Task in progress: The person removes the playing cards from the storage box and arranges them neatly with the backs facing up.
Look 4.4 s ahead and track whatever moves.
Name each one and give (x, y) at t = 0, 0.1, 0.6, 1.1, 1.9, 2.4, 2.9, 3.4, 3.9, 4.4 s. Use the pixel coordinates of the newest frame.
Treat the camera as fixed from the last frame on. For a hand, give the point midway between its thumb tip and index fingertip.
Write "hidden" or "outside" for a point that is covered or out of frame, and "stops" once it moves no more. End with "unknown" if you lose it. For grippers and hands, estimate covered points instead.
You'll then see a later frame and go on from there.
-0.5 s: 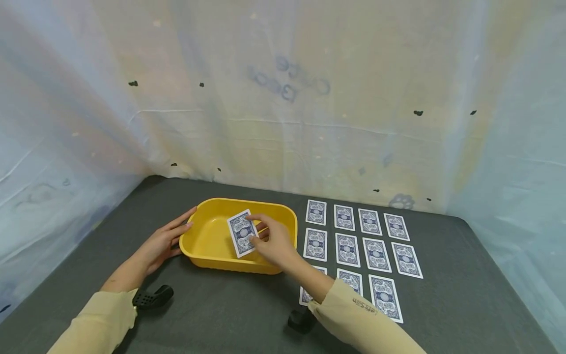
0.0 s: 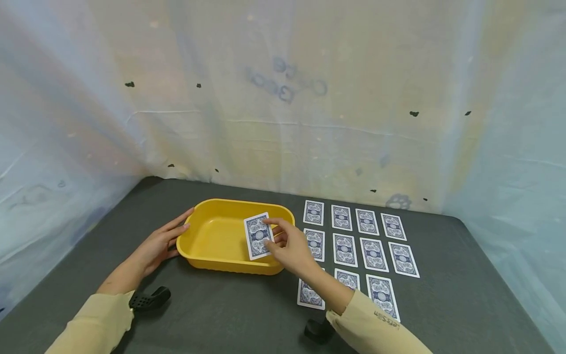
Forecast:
blue-backed playing card: (259, 236) (261, 236) (283, 241) (300, 245) (331, 257) (356, 273) (375, 282) (389, 289) (404, 296) (415, 300)
right hand: (259, 234) (262, 235) (284, 240) (301, 245) (333, 257) (357, 271) (376, 280) (392, 288) (407, 294) (417, 300)

